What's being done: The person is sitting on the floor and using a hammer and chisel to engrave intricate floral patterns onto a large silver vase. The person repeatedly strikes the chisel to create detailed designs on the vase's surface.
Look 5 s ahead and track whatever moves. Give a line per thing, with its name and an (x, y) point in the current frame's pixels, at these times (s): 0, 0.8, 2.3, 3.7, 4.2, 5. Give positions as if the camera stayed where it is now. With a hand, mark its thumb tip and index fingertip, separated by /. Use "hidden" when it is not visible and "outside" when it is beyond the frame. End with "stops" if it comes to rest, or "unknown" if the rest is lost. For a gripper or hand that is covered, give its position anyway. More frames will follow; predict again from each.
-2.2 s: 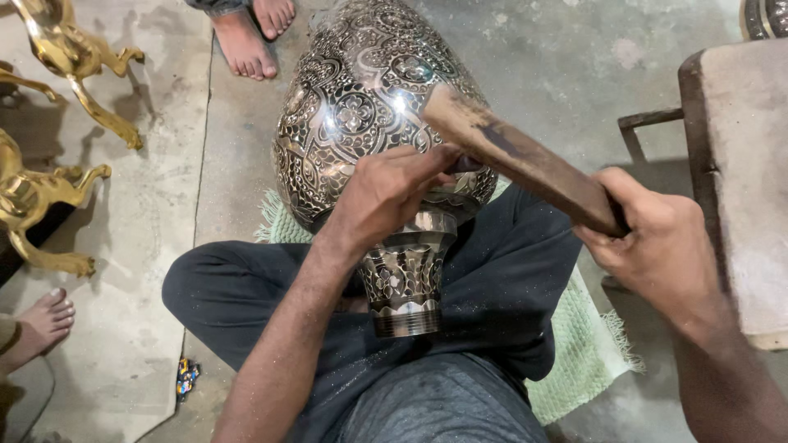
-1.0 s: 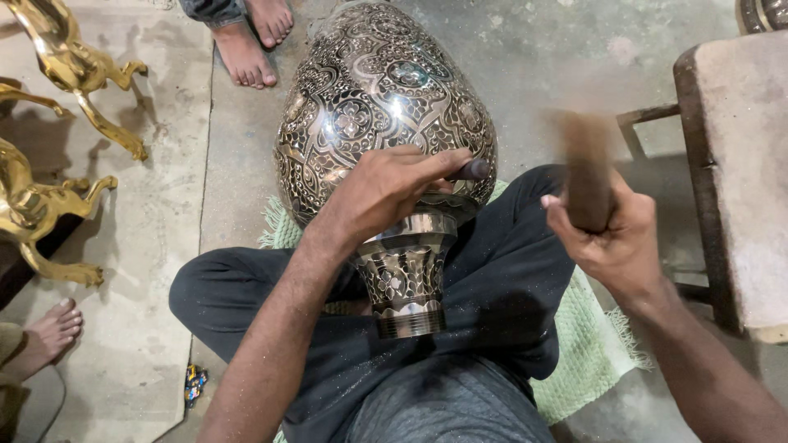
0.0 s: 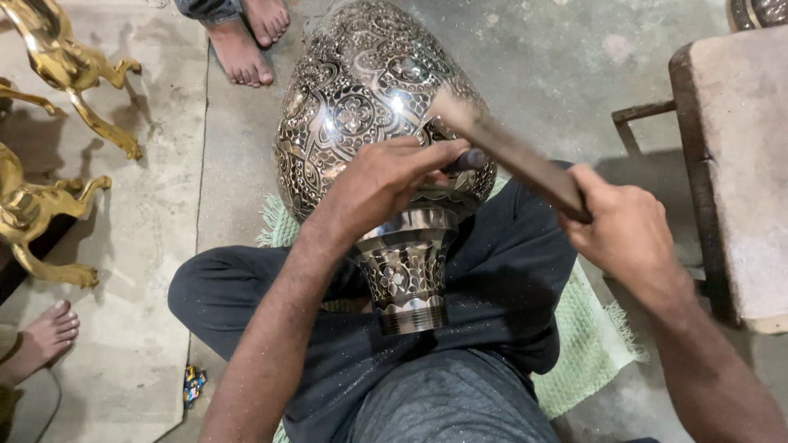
flat wooden mallet stick: (513, 158) (518, 158) (528, 195) (455, 210) (471, 203) (468, 209)
left hand: (444, 179)/(466, 153) (440, 185)/(470, 163) (430, 178)/(462, 174) (426, 192)/(423, 184) (419, 192)/(416, 177) (425, 205)/(431, 195)
right hand: (559, 210)/(564, 186) (540, 223)/(553, 201) (551, 231)/(561, 204) (561, 195)/(569, 184) (572, 192)/(582, 181) (563, 186)/(571, 176)

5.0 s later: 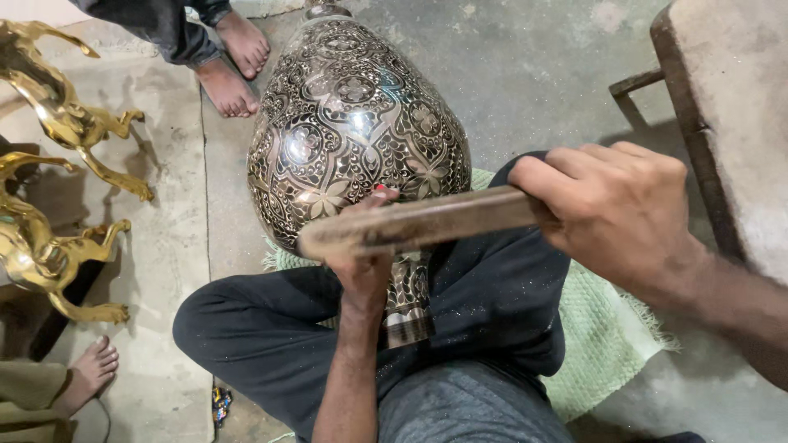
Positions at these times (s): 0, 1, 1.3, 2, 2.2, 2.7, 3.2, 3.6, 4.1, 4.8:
flat wooden mallet stick: (425, 221) (497, 122) (464, 111) (427, 118) (412, 107) (406, 123) (401, 128) (429, 108) (521, 137) (539, 150)
small metal chisel: hidden (401, 133) (400, 140) hidden hidden hidden hidden (405, 143) (448, 130) (464, 143)
left hand: (389, 219)/(392, 209) (404, 156)/(398, 108) (395, 162)/(400, 124) (402, 172)/(399, 160) (401, 172)/(401, 152) (403, 167)/(403, 154) (405, 162)/(405, 141) (399, 154)/(409, 130) (440, 154)/(454, 114) (435, 163)/(464, 129)
right hand: (520, 186)/(525, 176) (544, 164)/(544, 135) (573, 105)/(561, 88) (534, 81)/(525, 65) (512, 69)/(506, 55) (517, 79)/(516, 72) (511, 85)/(515, 92) (536, 91)/(527, 77) (533, 206)/(550, 169) (577, 214)/(584, 180)

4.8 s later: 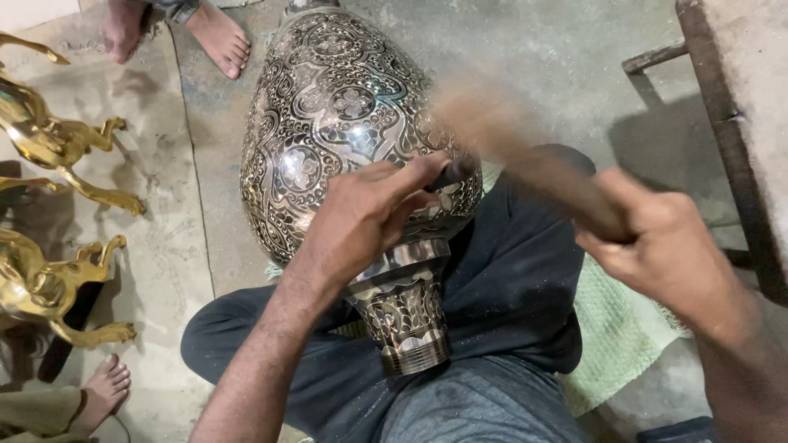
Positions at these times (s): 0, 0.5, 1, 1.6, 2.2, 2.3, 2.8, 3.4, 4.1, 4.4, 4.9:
flat wooden mallet stick: (536, 166) (535, 168) (515, 177) (518, 181) (491, 186) (492, 177) (460, 224) (498, 220) (450, 219) (483, 237) (495, 268)
small metal chisel: (448, 174) (450, 183) (450, 189) (448, 193) (427, 230) (422, 228) hidden hidden hidden hidden hidden
left hand: (419, 195)/(447, 160) (421, 196)/(449, 170) (433, 199)/(452, 173) (425, 209)/(446, 181) (399, 227)/(421, 203) (406, 230)/(417, 202) (399, 226)/(402, 226) (397, 231)/(409, 222) (396, 227)/(404, 225) (401, 236)/(403, 233) (387, 237)/(391, 220)
right hand: (580, 238)/(587, 200) (561, 228)/(565, 209) (553, 235)/(553, 209) (543, 230)/(551, 206) (548, 245)/(555, 222) (542, 245)/(551, 214) (554, 255)/(552, 243) (536, 256)/(541, 243) (547, 248)/(539, 233) (536, 252)/(534, 242) (533, 256)/(535, 247)

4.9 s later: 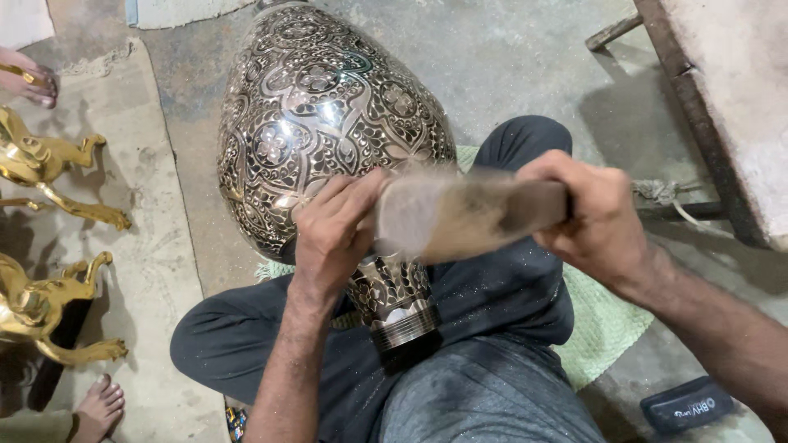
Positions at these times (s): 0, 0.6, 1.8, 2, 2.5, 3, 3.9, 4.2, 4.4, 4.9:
flat wooden mallet stick: (480, 212) (455, 149) (430, 209) (433, 213) (446, 207) (433, 227) (450, 208) (457, 237) (448, 225) (477, 234)
left hand: (373, 204)/(374, 183) (385, 192)/(381, 180) (387, 217)/(368, 200) (392, 208)/(363, 189) (401, 208)/(380, 190) (408, 203)/(384, 190) (405, 204)/(390, 196) (397, 209)/(380, 191) (381, 229)/(382, 186) (395, 195)/(384, 184)
right hand: (516, 194)/(515, 184) (536, 165)/(540, 144) (533, 165)/(544, 149) (533, 168)/(552, 156) (540, 156)/(560, 150) (538, 171)/(553, 157) (526, 172)/(549, 152) (533, 155)/(548, 152) (536, 157)/(555, 154) (555, 155)/(566, 153)

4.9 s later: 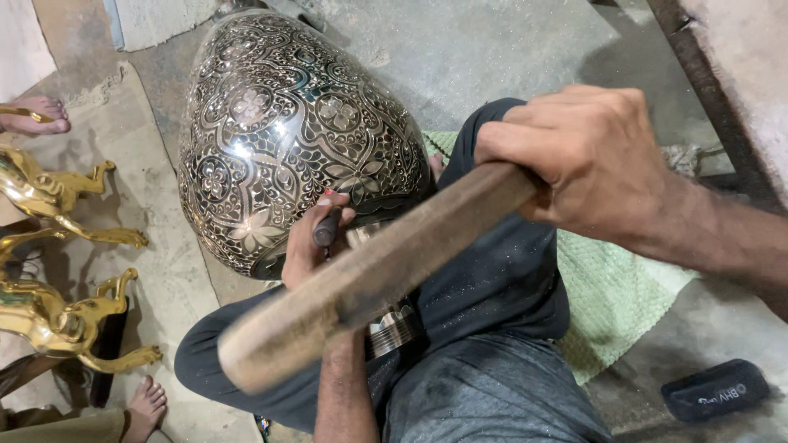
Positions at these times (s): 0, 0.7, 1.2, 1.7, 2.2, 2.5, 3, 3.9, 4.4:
flat wooden mallet stick: (388, 267) (377, 218) (392, 204) (619, 121) (457, 115) (401, 108) (157, 258) (269, 185) (117, 354)
small metal chisel: (327, 225) (302, 250) (283, 269) (187, 398) (190, 288) (209, 270) (211, 271) (216, 274) hidden
left hand: (342, 207)/(331, 196) (352, 217)/(336, 205) (308, 237)/(300, 233) (203, 379)/(190, 389) (213, 278)/(183, 272) (227, 256)/(190, 251) (238, 253)/(217, 249) (233, 256)/(203, 258) (246, 261)/(212, 252)
right hand: (466, 172)/(487, 163) (483, 156)/(512, 151) (509, 171)/(505, 157) (525, 184)/(544, 175) (513, 209)/(529, 173) (496, 154)/(497, 121) (244, 221)/(228, 193) (361, 172)/(358, 144) (239, 270)/(227, 258)

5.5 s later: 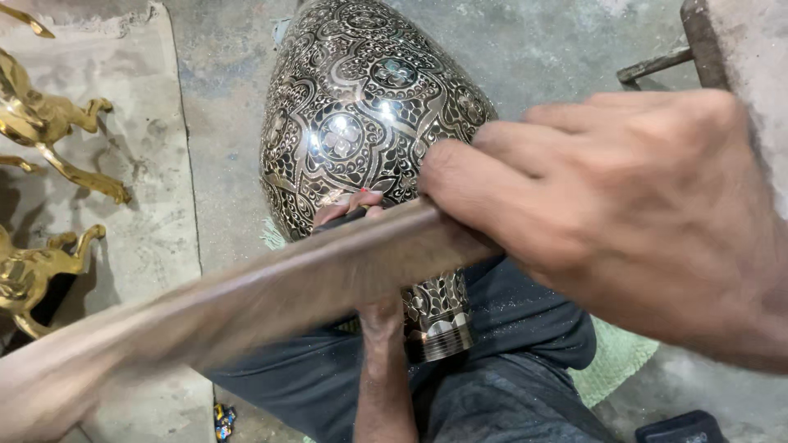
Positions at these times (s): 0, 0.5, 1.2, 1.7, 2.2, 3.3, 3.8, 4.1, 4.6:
flat wooden mallet stick: (252, 302) (256, 292) (324, 257) (345, 279) (484, 108) (456, 174) (436, 197) (467, 143) (511, 126)
small metal chisel: (345, 218) hidden hidden (359, 221) (296, 211) hidden hidden (316, 199) (343, 164)
left hand: (372, 236)/(337, 208) (370, 231)/(336, 204) (387, 215)/(349, 211) (375, 236)/(365, 200) (325, 210)/(292, 192) (377, 202)/(378, 200) (383, 193)/(381, 202) (341, 194)/(332, 182) (358, 175)/(344, 146)
right hand: (443, 199)/(454, 168) (464, 190)/(464, 166) (469, 177)/(442, 141) (468, 194)/(468, 166) (578, 165)/(610, 135) (599, 204)/(576, 163) (582, 199)/(569, 167) (573, 177)/(593, 158) (591, 170)/(584, 132)

